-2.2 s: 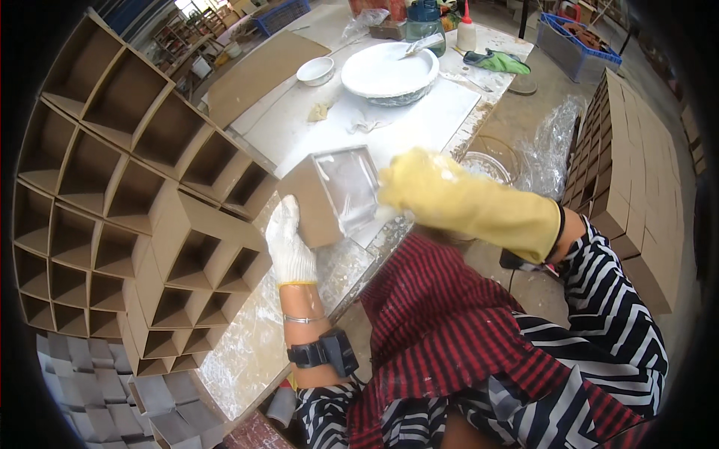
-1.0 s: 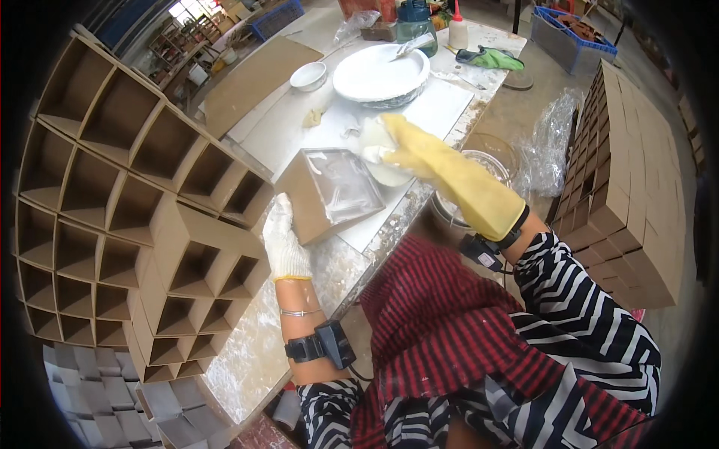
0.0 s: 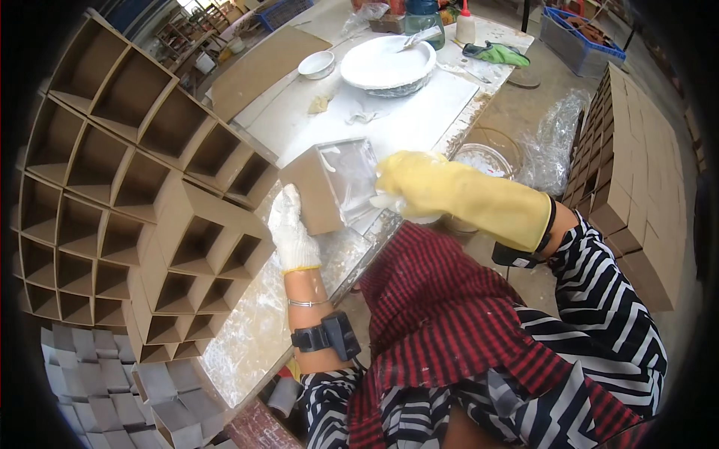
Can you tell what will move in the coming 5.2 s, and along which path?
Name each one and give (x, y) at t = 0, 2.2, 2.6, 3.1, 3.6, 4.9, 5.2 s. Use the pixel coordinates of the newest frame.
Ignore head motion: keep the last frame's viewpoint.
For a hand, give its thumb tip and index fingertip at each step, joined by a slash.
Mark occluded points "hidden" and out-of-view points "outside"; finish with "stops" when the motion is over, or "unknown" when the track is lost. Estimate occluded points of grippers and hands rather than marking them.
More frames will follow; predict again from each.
small open cardboard box: (329, 185) (314, 206) (309, 195) (310, 197) (316, 194) (319, 197) (315, 183)
white paint-soaked sponge: (385, 195) (284, 176) (336, 199) (340, 179) (348, 231) (363, 219) (426, 155)
left hand: (288, 187)/(294, 182) (275, 214)/(285, 199) (276, 210)/(286, 197) (274, 208)/(283, 194) (276, 206)/(282, 197) (275, 204)/(281, 192) (264, 194)/(267, 182)
right hand: (399, 204)/(387, 192) (307, 189)/(289, 163) (346, 199)/(319, 189) (360, 199)/(330, 180) (359, 227)/(327, 218) (386, 215)/(350, 203) (425, 147)/(411, 121)

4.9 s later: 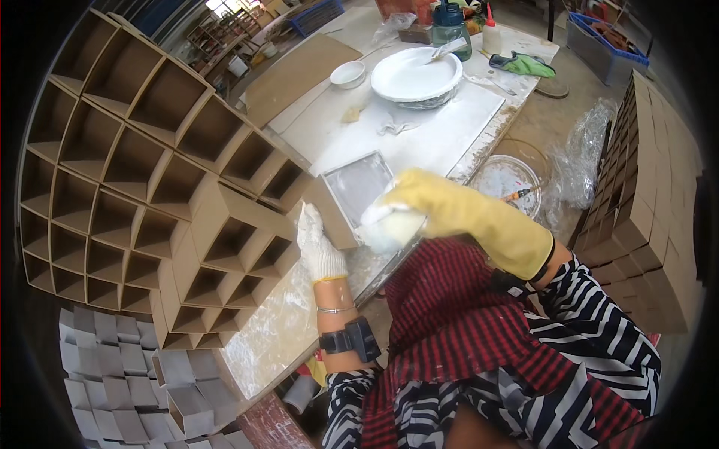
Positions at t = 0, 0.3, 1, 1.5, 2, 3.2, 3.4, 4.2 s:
small open cardboard box: (351, 203) (347, 190) (382, 184) (378, 188) hidden (378, 187) stops
white paint-soaked sponge: (390, 227) (452, 168) (390, 127) (394, 159) (336, 208) (360, 140) (375, 135) (456, 165)
left hand: (308, 207)/(313, 197) (298, 198)/(301, 186) (397, 212)/(364, 175) (394, 210)/(351, 176) (397, 214)/(353, 200) (378, 215)/(367, 197) (379, 212)/(369, 193) (384, 174)/(389, 171)
right hand: (412, 224)/(378, 211) (451, 161)/(439, 134) (387, 136)/(388, 106) (403, 165)/(391, 140) (345, 208)/(329, 195) (355, 137)/(352, 127) (366, 131)/(362, 122) (467, 151)/(454, 136)

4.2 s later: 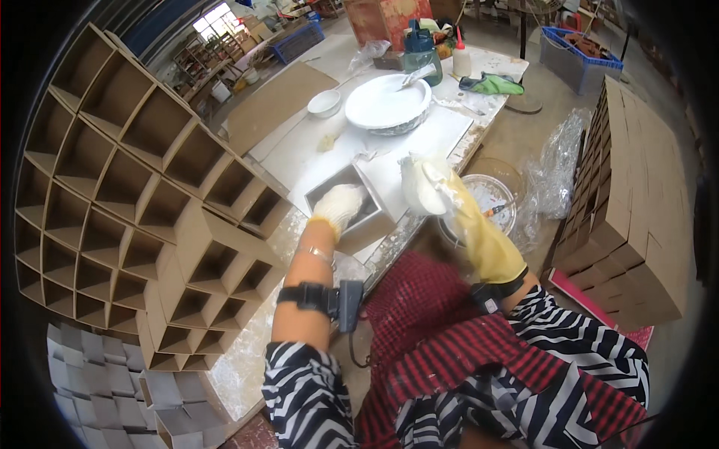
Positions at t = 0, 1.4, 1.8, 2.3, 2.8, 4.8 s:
small open cardboard box: (352, 212) (299, 241) (328, 245) (335, 264) (307, 246) (303, 250)
white paint-soaked sponge: (420, 187) (318, 226) (315, 223) (289, 270) (328, 248) (301, 254)
left hand: (354, 201)/(359, 198) (277, 244)/(292, 213) (295, 241)/(306, 219) (292, 252)/(309, 234) (282, 251)/(298, 225) (287, 254)/(296, 230)
right hand: (429, 173)/(417, 160) (335, 235)/(314, 209) (325, 233)/(300, 211) (310, 262)/(279, 250) (341, 253)/(323, 227) (330, 253)/(293, 234)

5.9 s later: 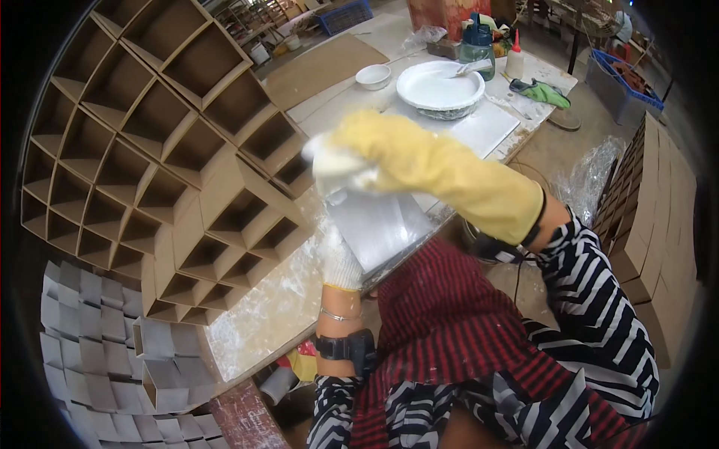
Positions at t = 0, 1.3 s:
white paint-soaked sponge: (336, 165) (376, 147)
right hand: (355, 181)/(319, 157) (379, 167)/(357, 140)

